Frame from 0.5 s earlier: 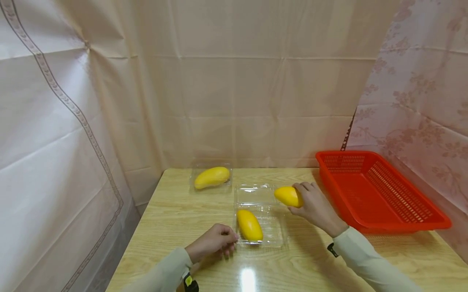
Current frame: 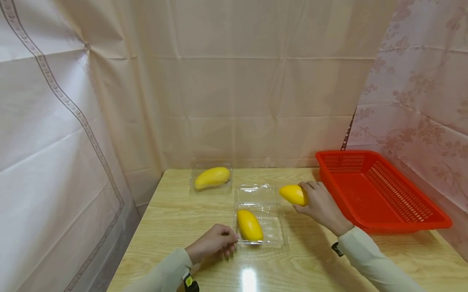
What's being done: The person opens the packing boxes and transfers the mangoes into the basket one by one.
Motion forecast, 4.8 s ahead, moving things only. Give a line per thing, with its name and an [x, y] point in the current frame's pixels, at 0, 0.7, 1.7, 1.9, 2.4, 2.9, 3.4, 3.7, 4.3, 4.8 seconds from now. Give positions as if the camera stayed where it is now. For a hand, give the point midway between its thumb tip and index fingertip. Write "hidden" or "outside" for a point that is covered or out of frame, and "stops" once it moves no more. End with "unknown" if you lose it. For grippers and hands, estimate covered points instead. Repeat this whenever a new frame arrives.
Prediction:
yellow mango: [295, 195] [301, 193] [309, 189] [311, 188] [317, 186] [321, 186] [327, 184] [332, 185] [344, 185] [351, 187]
right hand: [297, 196] [304, 194] [313, 190] [314, 189] [320, 189] [324, 188] [329, 186] [334, 186] [345, 187] [353, 187]

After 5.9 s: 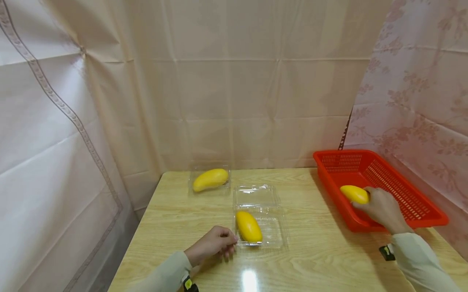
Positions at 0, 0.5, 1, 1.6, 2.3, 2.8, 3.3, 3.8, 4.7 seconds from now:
yellow mango: [355, 195] [357, 198] [358, 202] [357, 205] [357, 208] [358, 209] [364, 213] stops
right hand: [358, 199] [359, 203] [361, 205] [359, 211] [359, 213] [359, 214] [356, 204] [350, 194] [328, 189]

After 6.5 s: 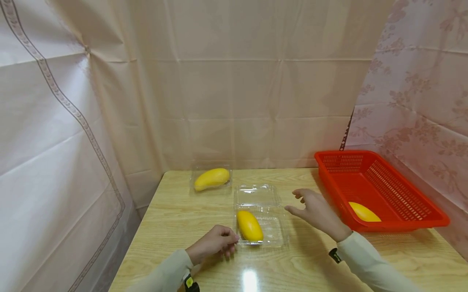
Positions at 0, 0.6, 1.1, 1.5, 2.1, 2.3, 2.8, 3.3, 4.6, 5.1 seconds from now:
yellow mango: [250, 226] [250, 226] [250, 226] [250, 226] [249, 226] [250, 225] [250, 224] [250, 223] [254, 218] [256, 216]
right hand: [290, 201] [277, 207] [266, 213] [260, 219] [253, 221] [254, 222] [254, 225] [254, 226] [257, 220] [259, 218]

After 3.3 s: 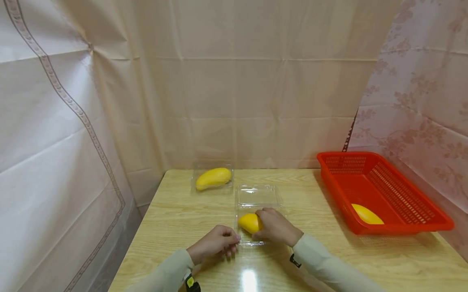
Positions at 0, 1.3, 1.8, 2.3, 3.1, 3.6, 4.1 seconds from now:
yellow mango: [252, 224] [255, 218] [258, 216] [260, 214] [268, 207] [275, 203] [281, 199]
right hand: [255, 226] [258, 221] [261, 219] [262, 217] [272, 208] [277, 205] [283, 202]

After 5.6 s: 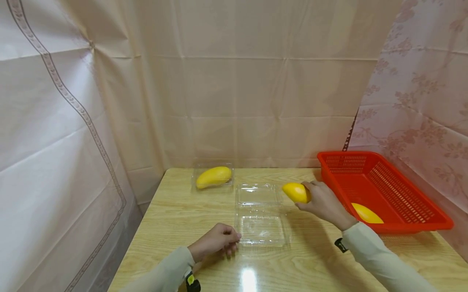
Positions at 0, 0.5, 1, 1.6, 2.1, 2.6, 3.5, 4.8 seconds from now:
yellow mango: [297, 192] [302, 191] [305, 192] [311, 189] [317, 188] [324, 187] [338, 184] [358, 184]
right hand: [299, 195] [303, 194] [306, 194] [313, 190] [318, 190] [325, 190] [338, 188] [357, 191]

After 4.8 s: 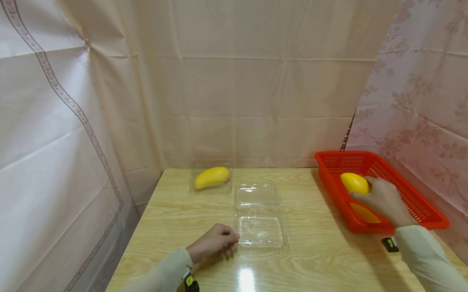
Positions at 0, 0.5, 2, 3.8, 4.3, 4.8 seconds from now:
yellow mango: [355, 184] [364, 186] [378, 198] hidden hidden [377, 208]
right hand: [354, 191] [364, 194] [381, 204] unknown

